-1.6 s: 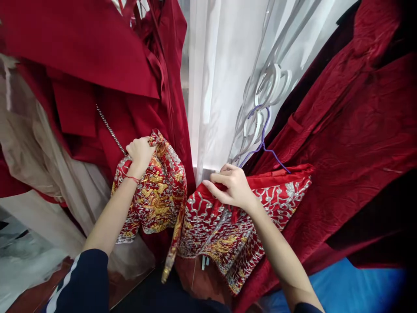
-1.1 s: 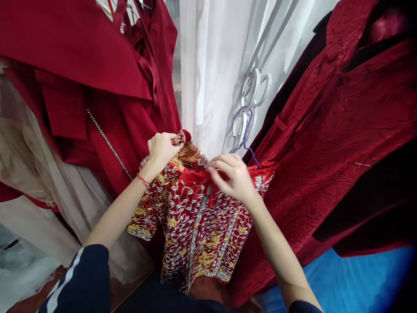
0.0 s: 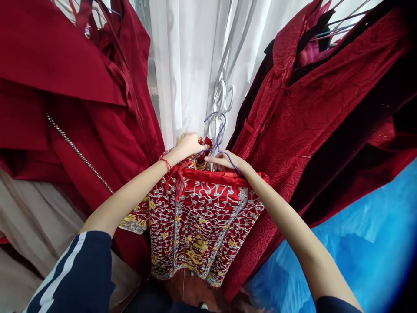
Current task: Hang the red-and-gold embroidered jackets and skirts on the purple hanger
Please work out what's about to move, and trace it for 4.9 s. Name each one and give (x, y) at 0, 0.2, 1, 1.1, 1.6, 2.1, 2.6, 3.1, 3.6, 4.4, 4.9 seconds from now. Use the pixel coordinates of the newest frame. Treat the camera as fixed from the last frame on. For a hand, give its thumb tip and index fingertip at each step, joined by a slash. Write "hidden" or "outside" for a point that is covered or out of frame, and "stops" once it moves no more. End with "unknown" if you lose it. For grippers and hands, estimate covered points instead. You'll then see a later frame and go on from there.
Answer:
red-and-gold embroidered jacket: (142, 210) (141, 208) (142, 206) (141, 206) (200, 157) (193, 152) (197, 157) (203, 159) (209, 158) (201, 158) (187, 153)
left hand: (211, 146)/(200, 146) (210, 148)/(198, 148) (200, 147)/(194, 151) (199, 146)/(193, 150) (185, 159)/(179, 150) (166, 136)/(171, 132) (165, 148)/(163, 143) (168, 158)/(169, 158) (179, 158)/(167, 148) (160, 154)/(158, 156) (181, 138)/(178, 137)
right hand: (204, 158)/(217, 169) (206, 161)/(217, 169) (218, 167)/(221, 171) (221, 163)/(221, 166) (233, 140)/(228, 145) (228, 163)/(230, 159) (251, 141)/(248, 144) (241, 147)/(243, 157) (265, 139)/(259, 145) (264, 152)/(264, 146) (237, 164)/(233, 166)

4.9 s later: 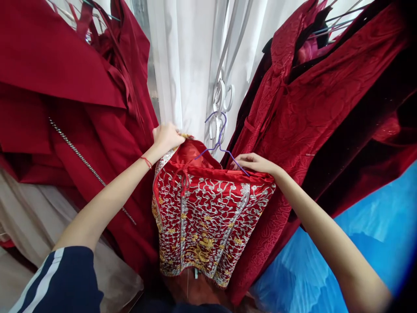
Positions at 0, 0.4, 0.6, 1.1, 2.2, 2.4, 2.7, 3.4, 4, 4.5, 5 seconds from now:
red-and-gold embroidered jacket: (188, 153) (194, 147) (194, 150) (206, 156) (208, 160) (210, 162) (210, 164) (213, 163) (213, 168) (212, 165) (219, 198)
left hand: (181, 138)/(178, 137) (194, 122)/(188, 118) (183, 129)/(181, 126) (183, 142)/(178, 137) (166, 160)/(156, 158) (161, 168)/(150, 166) (165, 178)/(152, 171) (163, 196)/(163, 187) (168, 198)/(168, 192) (155, 212)/(158, 217) (188, 211)/(191, 216)
right hand: (238, 163)/(234, 166) (219, 164)/(222, 162) (227, 147)/(224, 149) (237, 155)/(237, 143) (270, 160)/(272, 160) (275, 163)/(283, 159) (279, 173)/(277, 175) (279, 212)/(283, 220) (269, 232)/(277, 226) unknown

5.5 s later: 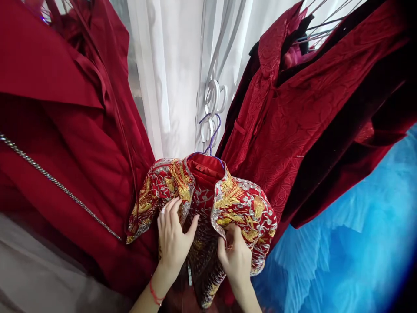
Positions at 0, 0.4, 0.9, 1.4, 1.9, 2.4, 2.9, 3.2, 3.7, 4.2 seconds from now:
red-and-gold embroidered jacket: (218, 207) (236, 199) (240, 190) (229, 203) (228, 197) (244, 205) (239, 197) (226, 206) (221, 205) (211, 207)
purple hanger: (210, 146) (210, 146) (216, 134) (215, 132) (218, 128) (217, 131) (216, 133) (215, 133) (213, 146) (213, 146)
left hand: (196, 213)/(186, 199) (228, 172)/(232, 156) (232, 164)/(224, 159) (227, 161)/(220, 159) (223, 158)/(219, 154) (227, 165)/(223, 156) (228, 161)/(221, 156) (219, 158)/(224, 154) (212, 205)/(200, 194) (225, 258)/(222, 244)
right hand: (222, 233)/(224, 226) (242, 220)/(250, 213) (273, 223)/(270, 230) (213, 219)/(211, 222) (227, 212)/(226, 218) (219, 191)/(220, 209) (219, 200)/(220, 218) (203, 201)/(201, 202) (269, 214)/(283, 202) (255, 200)/(266, 189)

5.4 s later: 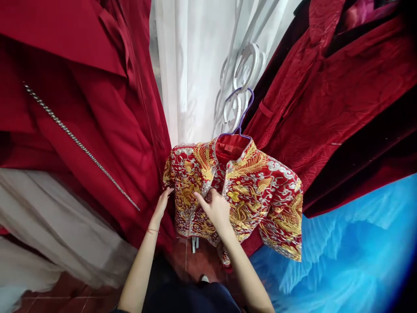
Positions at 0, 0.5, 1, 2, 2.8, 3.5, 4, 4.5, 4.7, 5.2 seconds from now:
red-and-gold embroidered jacket: (228, 191) (227, 193) (220, 193) (215, 188) (217, 185) (215, 190) (220, 199) (218, 206) (218, 210) (220, 207)
right hand: (199, 193)/(206, 197) (191, 210)/(192, 219) (199, 220)/(195, 225) (224, 195)/(225, 200) (221, 223)/(221, 231) (219, 233)/(219, 228) (219, 285)/(217, 272) (215, 310)/(213, 300) (219, 308)/(217, 300) (217, 300)/(215, 294)

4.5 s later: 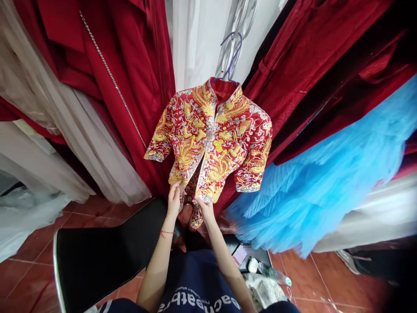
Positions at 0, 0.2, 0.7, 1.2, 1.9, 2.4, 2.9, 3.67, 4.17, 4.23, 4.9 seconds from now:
red-and-gold embroidered jacket: (208, 141) (208, 142) (210, 142) (214, 138) (214, 138) stops
left hand: (181, 186)/(180, 182) (184, 187)/(184, 183) (191, 186)/(190, 183) (204, 180)/(201, 177) (214, 177)/(207, 174) (208, 179)/(203, 175) (202, 177)/(201, 174) (209, 180)/(206, 177) (207, 181)/(205, 179) (206, 181)/(204, 179) (200, 185)/(198, 183)
right hand: (196, 196)/(197, 195) (199, 194)/(199, 194) (199, 191)/(198, 191) (208, 183)/(207, 182) (215, 180)/(212, 182) (212, 174)/(212, 181) (207, 179)/(207, 183) (212, 182)/(211, 184) unknown

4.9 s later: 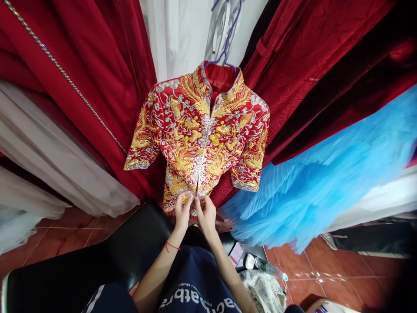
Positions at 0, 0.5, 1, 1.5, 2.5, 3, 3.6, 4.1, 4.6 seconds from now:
right hand: (196, 199)/(197, 205) (197, 194)/(197, 198) (198, 199)/(198, 194) (193, 201)/(190, 196) (198, 181)/(195, 181) (213, 128)/(209, 129) (221, 112)/(221, 108) (252, 98)/(253, 107) (260, 97)/(257, 104)

